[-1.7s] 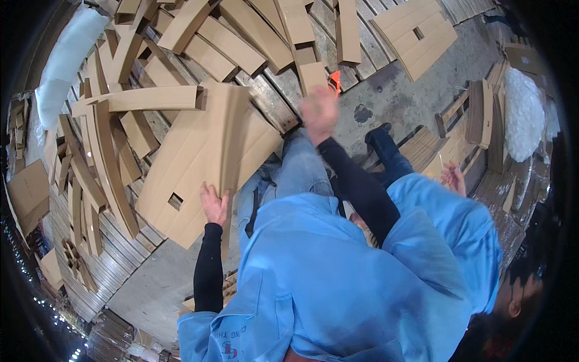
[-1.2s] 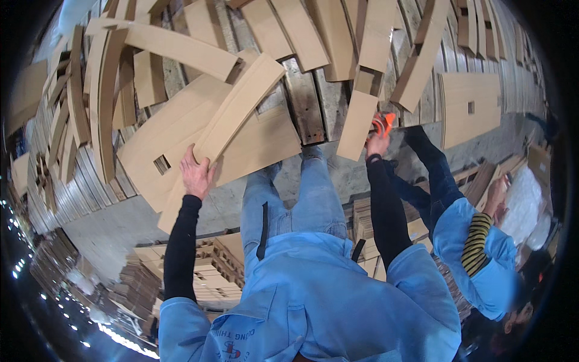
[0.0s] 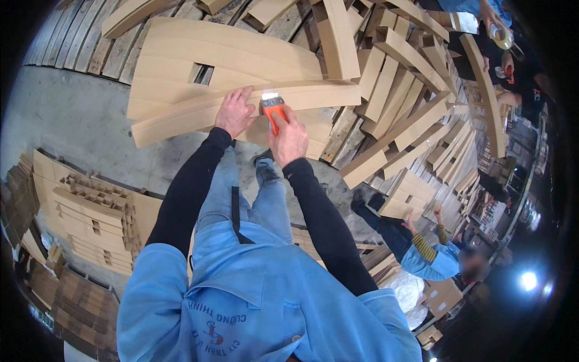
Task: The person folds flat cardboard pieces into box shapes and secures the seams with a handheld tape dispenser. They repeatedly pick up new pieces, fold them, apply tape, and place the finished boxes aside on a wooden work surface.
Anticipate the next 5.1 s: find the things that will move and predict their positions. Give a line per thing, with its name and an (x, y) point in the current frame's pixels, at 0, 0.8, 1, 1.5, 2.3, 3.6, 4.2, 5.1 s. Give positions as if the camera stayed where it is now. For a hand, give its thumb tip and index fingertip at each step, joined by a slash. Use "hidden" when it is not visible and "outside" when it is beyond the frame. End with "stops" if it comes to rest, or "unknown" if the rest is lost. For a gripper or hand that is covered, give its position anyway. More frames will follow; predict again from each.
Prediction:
orange tape dispenser: (274, 110) (278, 107) (278, 108) (290, 123) (287, 127) (330, 141) (369, 156) (360, 176)
folded cardboard sleeve: (249, 103) (258, 106) (254, 105) (261, 112) (264, 110) outside stops
creased cardboard blank with square cutout: (231, 77) (231, 77) (231, 77) (231, 77) (231, 77) (225, 82) (270, 100) (290, 100)
nearly empty white tape roll: hidden hidden hidden hidden hidden (320, 147) (364, 161) (350, 180)
left hand: (253, 119)/(249, 110) (253, 119)/(253, 94) (248, 121)/(251, 102) (264, 123)/(261, 104) (276, 115)/(271, 97) (131, 89)/(128, 95) (176, 120)/(182, 116) (242, 113)/(227, 110)
right hand: (273, 132)/(274, 115) (268, 127)/(270, 109) (270, 132)/(272, 114) (285, 145)/(285, 126) (278, 140)/(278, 129) (319, 145)/(316, 141) (366, 155)/(360, 151) (355, 177)/(351, 175)

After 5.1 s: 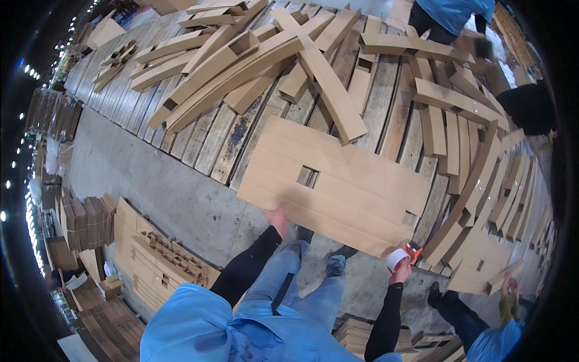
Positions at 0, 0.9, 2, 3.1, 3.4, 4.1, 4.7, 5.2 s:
orange tape dispenser: (408, 255) (405, 242) (414, 246) (414, 246) (414, 246) (414, 246) (411, 240) (396, 244)
creased cardboard blank with square cutout: (337, 188) (317, 193) (325, 177) (325, 197) (327, 204) (327, 214) (350, 186) (349, 180)
nearly empty white tape roll: (398, 261) (396, 247) (407, 249) (407, 249) (407, 249) (407, 249) (404, 248) (387, 252)
left hand: (284, 201)/(274, 198) (281, 219)/(277, 214) (301, 216)/(302, 197) (319, 218)/(317, 212) (313, 221)/(311, 214) (312, 225)/(315, 219) (335, 205)/(332, 194) (346, 201)/(338, 190)
right hand: (406, 258)/(403, 256) (398, 246)/(402, 245) (342, 223)/(346, 214) (355, 209)/(350, 194) (346, 223)/(345, 205) (340, 231)/(335, 219) (407, 245)/(420, 249) (394, 248)/(395, 246)

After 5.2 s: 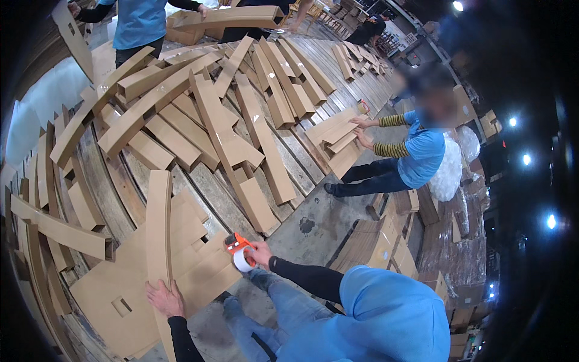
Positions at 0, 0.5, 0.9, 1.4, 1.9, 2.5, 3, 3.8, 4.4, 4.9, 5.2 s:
orange tape dispenser: (240, 249) (143, 258) (160, 262) (175, 268) (174, 268) (177, 267) (178, 268) (177, 273) (182, 276) stops
creased cardboard blank with square cutout: (160, 262) (162, 272) (160, 269) (155, 254) (153, 252) (155, 252) (159, 259) (172, 265) (176, 274) (180, 279) (181, 282)
nearly empty white tape roll: (244, 259) (159, 269) hidden hidden hidden hidden hidden hidden hidden hidden hidden
left hand: (173, 281)/(161, 282) (175, 283)/(166, 280) (172, 281)/(160, 278) (164, 273)/(157, 266) (161, 269)/(149, 268) (166, 272)/(153, 268) (166, 278)/(152, 270) (186, 282)/(163, 275) (190, 283)/(170, 275) (192, 282)/(174, 273) (190, 280)/(174, 271)
right hand: (245, 251)/(244, 247) (165, 262)/(147, 246) (167, 273)/(166, 267) (189, 276)/(174, 272) (187, 277)/(174, 273) (190, 277)/(177, 273) (193, 277)/(176, 274) (188, 285)/(177, 280) (204, 284)/(186, 278) (209, 282)/(186, 273) (211, 281)/(191, 271)

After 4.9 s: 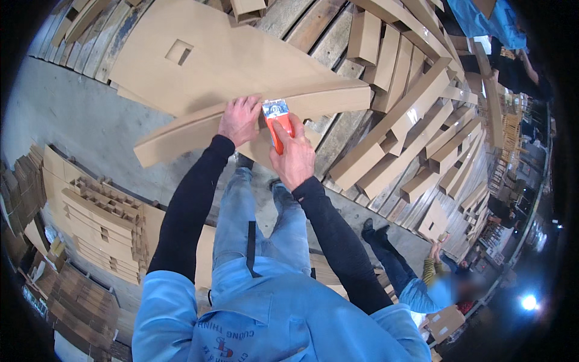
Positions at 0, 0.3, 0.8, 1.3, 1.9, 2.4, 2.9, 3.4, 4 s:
orange tape dispenser: (279, 122) (282, 126) (288, 138) (282, 140) (296, 132) (298, 144) (298, 162) (296, 205) (347, 220)
creased cardboard blank with square cutout: (253, 114) (248, 117) (251, 122) (250, 125) (244, 122) (263, 122) (261, 128) (256, 114) (280, 100)
nearly empty white tape roll: hidden hidden (283, 150) (293, 144) (307, 137) (297, 156) (287, 175) (303, 203) (335, 224)
left hand: (254, 127)/(259, 105) (256, 124)/(261, 105) (262, 128)/(267, 114) (264, 131)/(269, 119) (263, 132)/(271, 117) (266, 130)/(275, 114) (270, 133)/(280, 124) (272, 120)/(276, 97) (278, 123)/(273, 103)
right hand: (275, 152)/(277, 123) (278, 153)/(281, 127) (285, 162)/(290, 135) (286, 153)/(284, 136) (299, 124)/(304, 125) (293, 171)/(298, 144) (293, 185)/(301, 161) (290, 199)/(295, 196) (351, 231)/(353, 215)

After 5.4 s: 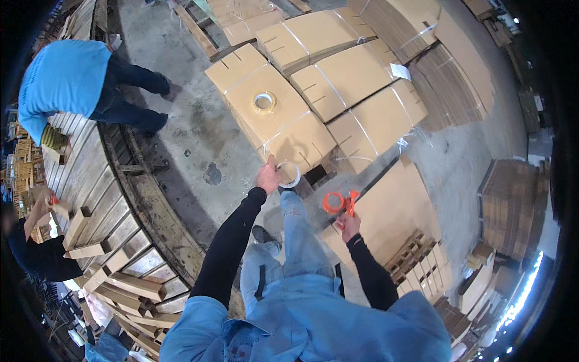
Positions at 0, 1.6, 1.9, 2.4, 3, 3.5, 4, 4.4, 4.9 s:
orange tape dispenser: (342, 203) (199, 249) (218, 332) (216, 361) outside outside outside outside outside
nearly empty white tape roll: (288, 175) (267, 103) stops
full roll of clear yellowish tape: (264, 101) (201, 284) (229, 352) outside outside outside outside outside outside
left hand: (280, 168)/(273, 160) (194, 279)/(192, 274) (225, 345)/(226, 338) outside outside outside outside outside outside
right hand: (342, 214)/(343, 206) (225, 264)/(195, 234) (246, 333)/(208, 325) outside/(215, 360) outside outside outside outside outside

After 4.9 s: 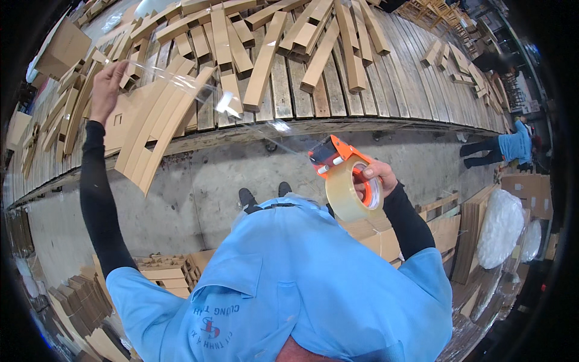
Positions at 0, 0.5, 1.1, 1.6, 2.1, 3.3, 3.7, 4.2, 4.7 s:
orange tape dispenser: (344, 165) (265, 124) (275, 135) (253, 127) (266, 111) (292, 134) (309, 139) (282, 138) (254, 160)
full roll of clear yellowish tape: (354, 189) (307, 164) (269, 145) (249, 154) (251, 111) (280, 123) (300, 130) (274, 130) (245, 154)
strip of clear tape: (213, 98) (232, 67) (187, 160) (213, 134) (231, 154) hidden hidden (250, 161) (231, 180)
left hand: (122, 63)/(123, 65) (202, 47)/(214, 50) (169, 146)/(176, 131) (214, 131)/(209, 121) (217, 173)/(215, 144) (237, 118)/(231, 97) (286, 142)/(281, 118) (239, 154)/(249, 138) (221, 171)/(222, 176)
right hand: (367, 174)/(338, 165) (276, 128)/(278, 121) (280, 148)/(261, 138) (263, 143)/(240, 129) (262, 118)/(253, 108) (292, 141)/(272, 124) (310, 143)/(287, 123) (284, 144)/(262, 133) (255, 166)/(234, 159)

